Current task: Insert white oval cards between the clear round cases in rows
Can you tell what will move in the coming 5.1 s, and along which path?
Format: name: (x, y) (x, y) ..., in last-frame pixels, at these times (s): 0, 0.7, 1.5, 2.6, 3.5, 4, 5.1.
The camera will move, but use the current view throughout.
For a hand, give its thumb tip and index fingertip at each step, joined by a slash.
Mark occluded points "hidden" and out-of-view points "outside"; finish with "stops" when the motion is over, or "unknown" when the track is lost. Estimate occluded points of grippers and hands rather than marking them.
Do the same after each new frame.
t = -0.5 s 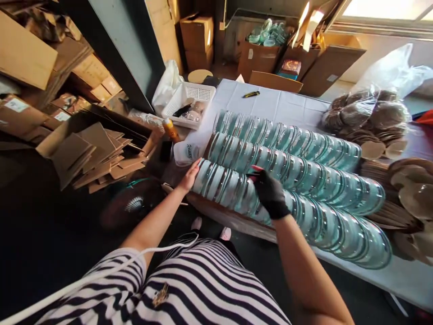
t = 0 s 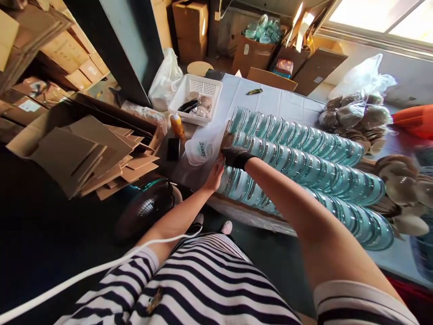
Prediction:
left hand: (223, 164)/(225, 158) (235, 174)/(236, 163) (237, 179)/(239, 170) (253, 189)/(259, 176) (262, 196)/(268, 181) (276, 203)/(279, 185) (292, 206)/(294, 190)
right hand: (226, 161)/(224, 157) (237, 180)/(235, 176) (231, 206)/(228, 202) (257, 202)/(254, 197) (257, 216)/(254, 213) (281, 181)/(275, 177) (293, 185)/(283, 180)

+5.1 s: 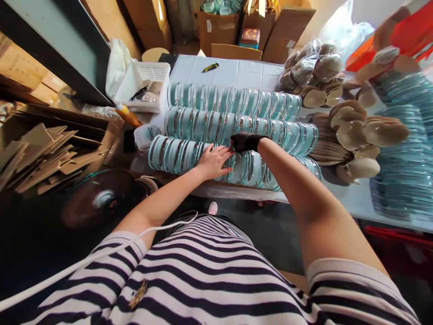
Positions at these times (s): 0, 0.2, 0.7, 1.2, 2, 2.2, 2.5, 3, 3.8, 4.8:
left hand: (232, 168)/(235, 152) (231, 167)/(234, 152) (233, 167)/(238, 153) (248, 174)/(253, 156) (267, 177)/(266, 157) (265, 177)/(264, 156) (264, 177)/(264, 157) (278, 179)/(280, 156) (278, 181)/(280, 160) (289, 189)/(299, 170)
right hand: (238, 149)/(232, 147) (238, 151)/(235, 150) (247, 177)/(244, 174) (256, 158)/(254, 157) (267, 152)/(261, 148) (261, 151)/(259, 149) (268, 170)/(266, 171) (290, 165)/(284, 157) (282, 190)/(277, 187) (304, 183)/(298, 183)

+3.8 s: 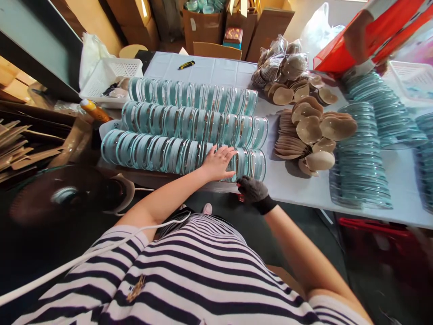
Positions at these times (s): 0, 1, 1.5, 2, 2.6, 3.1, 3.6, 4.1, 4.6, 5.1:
stack of white oval cards: (110, 130) (110, 130) (110, 130) (113, 129) (127, 131) (118, 127) (201, 145) (255, 136) (256, 140) (253, 141)
white oval printed card: hidden hidden hidden hidden hidden hidden hidden (273, 191) (262, 175) hidden
left hand: (234, 172)/(236, 152) (244, 179)/(253, 161) (242, 176)/(255, 163) (112, 142)/(105, 138) (128, 132)/(119, 128) (105, 125)/(108, 119) (200, 149)/(199, 146) (249, 139)/(249, 135) stops
right hand: (240, 181)/(237, 179) (257, 173)/(254, 174) (220, 204)/(218, 204) (147, 179)/(145, 186) (129, 177)/(129, 180) (130, 130)/(145, 123) (212, 157)/(223, 140) (283, 198)/(281, 202) (264, 182)/(269, 184) (257, 181)/(256, 182)

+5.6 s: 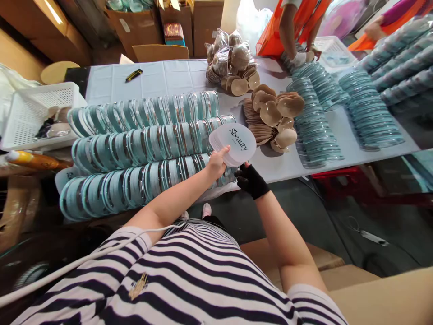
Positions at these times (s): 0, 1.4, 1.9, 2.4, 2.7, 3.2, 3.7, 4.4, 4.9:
stack of white oval cards: (232, 144) (214, 144) (216, 143) (216, 143) (207, 149) (201, 142) stops
white oval printed card: hidden hidden hidden hidden (220, 149) (224, 185) (217, 173) hidden hidden
left hand: (230, 146)/(229, 140) (213, 146)/(212, 139) (214, 147)/(213, 139) (216, 146)/(214, 140) (214, 153)/(212, 149) (197, 144)/(197, 139) (199, 146)/(198, 141) (200, 146)/(197, 140) (203, 145)/(200, 139)
right hand: (244, 163)/(238, 171) (235, 179)/(238, 178) (227, 178)/(224, 182) (232, 167)/(233, 169) (227, 154)/(232, 141) (230, 193)/(233, 187) (221, 179)/(222, 178) (211, 178)/(212, 180) (215, 162)/(216, 160)

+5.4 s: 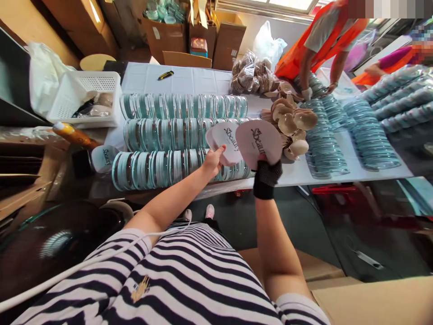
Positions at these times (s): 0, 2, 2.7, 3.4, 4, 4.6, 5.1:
stack of white oval cards: (225, 143) (223, 138) (205, 136) (204, 139) (205, 137) (209, 143) (191, 136)
white oval printed card: hidden hidden hidden hidden hidden (204, 143) (204, 170)
left hand: (226, 144)/(224, 141) (223, 142)/(221, 138) (202, 137)/(200, 133) (203, 139)/(201, 135) (206, 140)/(205, 139) (206, 150)/(206, 148) (190, 136)/(188, 132)
right hand: (259, 157)/(263, 153) (241, 159)/(245, 155) (225, 191)/(226, 191) (213, 176)/(213, 177) (210, 169)/(208, 176) (212, 152)/(212, 144) (205, 181)/(209, 178)

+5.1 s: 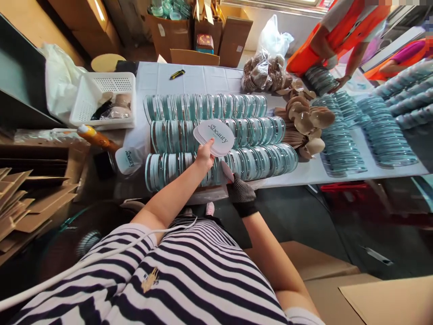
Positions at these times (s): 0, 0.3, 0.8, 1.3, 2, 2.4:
stack of white oval cards: (214, 137) (211, 137) (210, 137) (212, 144) (195, 137) (195, 138)
white oval printed card: hidden hidden hidden (224, 144) (210, 172) hidden
left hand: (213, 138)/(211, 134) (210, 138)/(209, 135) (208, 138)/(206, 135) (219, 148)/(218, 145) (195, 137)/(192, 135) (194, 138)/(193, 136)
right hand: (230, 183)/(231, 179) (232, 177)/(232, 178) (221, 180)/(218, 177) (229, 150)/(235, 137) (211, 179)/(215, 176) (212, 176)/(214, 176)

